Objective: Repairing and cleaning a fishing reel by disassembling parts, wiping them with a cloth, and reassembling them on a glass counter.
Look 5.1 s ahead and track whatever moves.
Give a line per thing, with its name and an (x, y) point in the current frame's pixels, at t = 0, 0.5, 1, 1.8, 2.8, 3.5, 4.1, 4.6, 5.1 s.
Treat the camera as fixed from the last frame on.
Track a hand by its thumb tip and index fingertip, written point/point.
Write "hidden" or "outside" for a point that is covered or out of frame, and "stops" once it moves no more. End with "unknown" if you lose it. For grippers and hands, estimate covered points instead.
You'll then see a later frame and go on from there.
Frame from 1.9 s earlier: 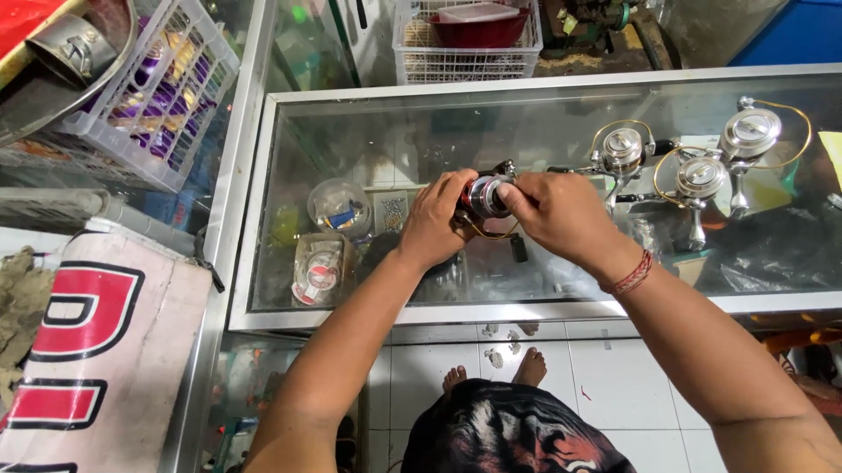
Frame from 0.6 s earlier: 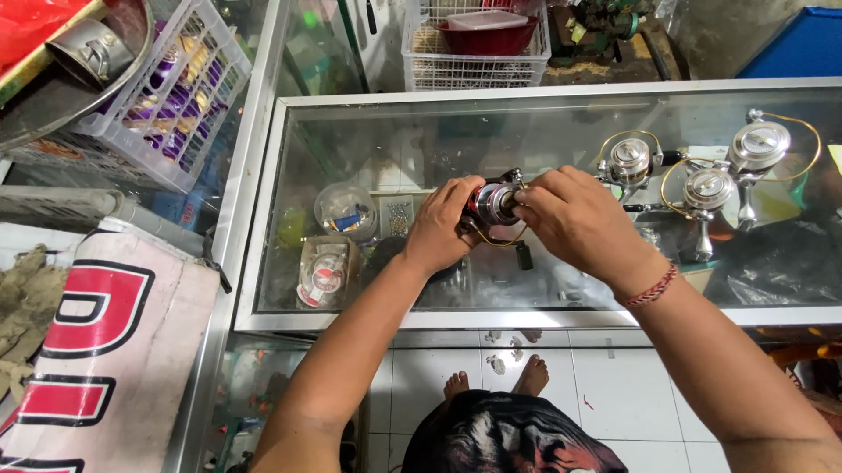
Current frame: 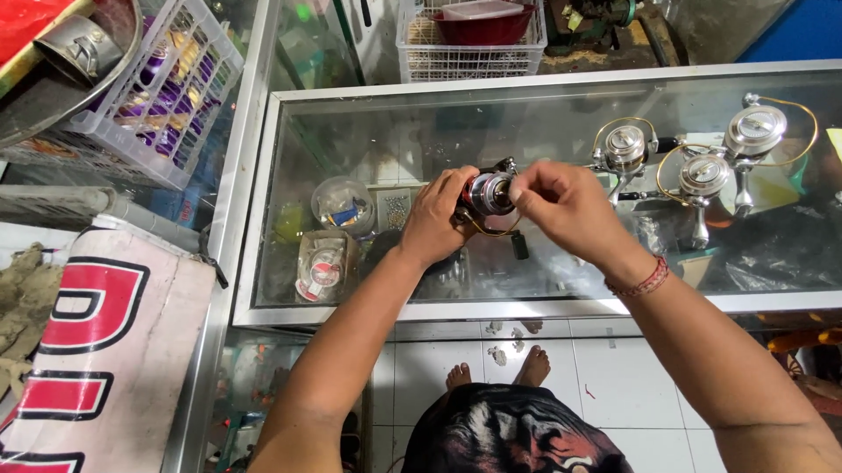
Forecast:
right hand: (512, 194)/(513, 200) (545, 201)/(556, 206) (575, 247)/(573, 236) (501, 179)/(499, 182) (547, 216)/(536, 209) (514, 192)/(519, 198) (515, 195)/(506, 191) (504, 208)/(499, 204) (501, 209)/(500, 208)

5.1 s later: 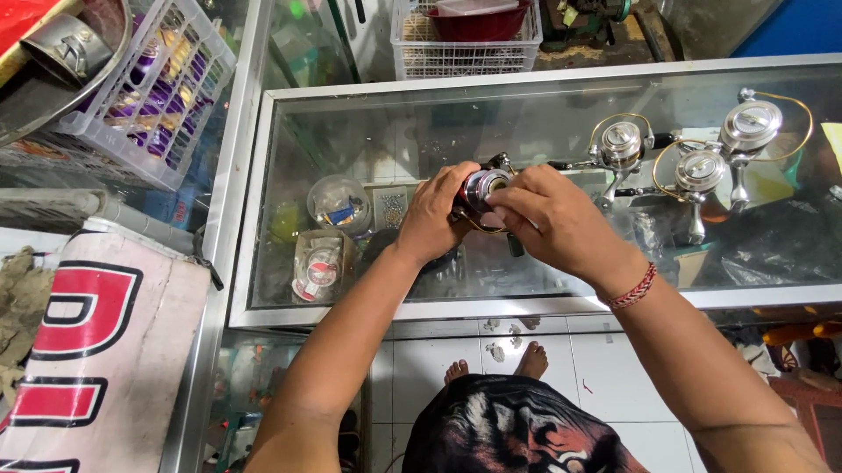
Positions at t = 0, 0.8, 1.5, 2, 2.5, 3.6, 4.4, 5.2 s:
right hand: (496, 207)/(495, 206) (501, 192)/(517, 195) (509, 194)/(502, 196) (505, 195)/(496, 187) (508, 203)/(500, 192) (512, 193)/(497, 198) (511, 201)/(496, 202) (501, 197)/(515, 196)

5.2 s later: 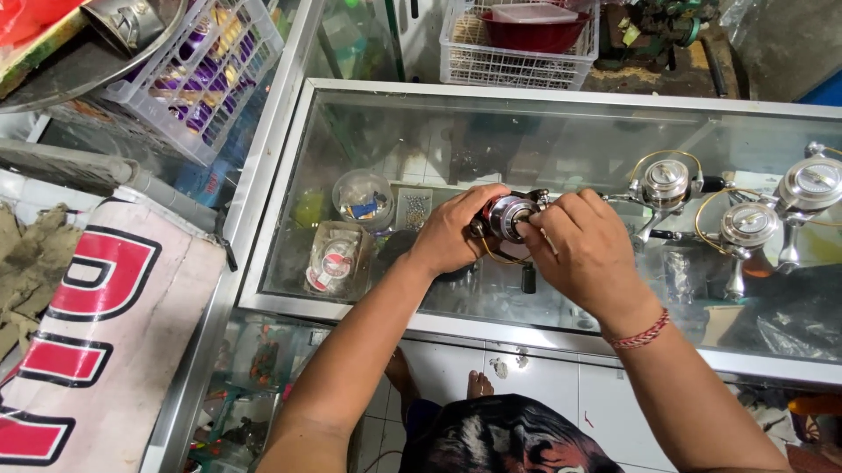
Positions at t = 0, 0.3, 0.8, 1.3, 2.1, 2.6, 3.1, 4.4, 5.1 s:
black and red fishing reel with silver spool: (508, 219) (507, 220) (505, 221) (503, 221) (502, 224) (508, 251) (533, 247) (606, 223) (651, 225)
left hand: (504, 240)/(510, 191) (503, 240)/(511, 190) (505, 241)/(509, 192) (503, 239)/(509, 190) (501, 235)/(507, 194) (514, 278)/(533, 226) (534, 276)/(555, 224) (537, 280)/(537, 290) (540, 320)/(529, 328)
right hand: (524, 224)/(538, 226) (533, 226)/(519, 217) (539, 234)/(516, 227) (531, 233)/(522, 227) (570, 239)/(570, 214) (556, 284)/(543, 289) (533, 326)/(583, 339) (576, 314)/(625, 346) (603, 330)/(641, 361)

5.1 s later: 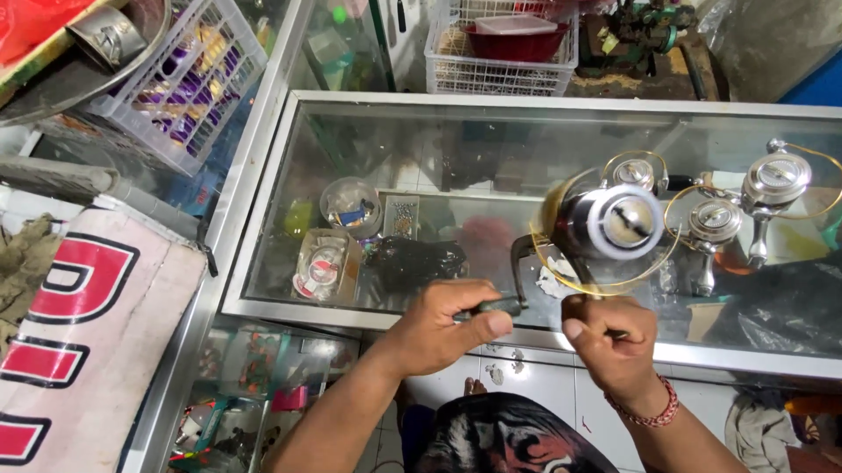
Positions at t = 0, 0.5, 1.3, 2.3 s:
black and red fishing reel with silver spool: (605, 223) (622, 235) (619, 249) (558, 230)
left hand: (501, 317)/(496, 327) (508, 301)/(491, 307) (504, 284)/(505, 285) (574, 287)/(553, 206)
right hand: (564, 326)/(602, 356) (567, 331)/(602, 368) (563, 347)/(609, 382) (542, 310)/(568, 338)

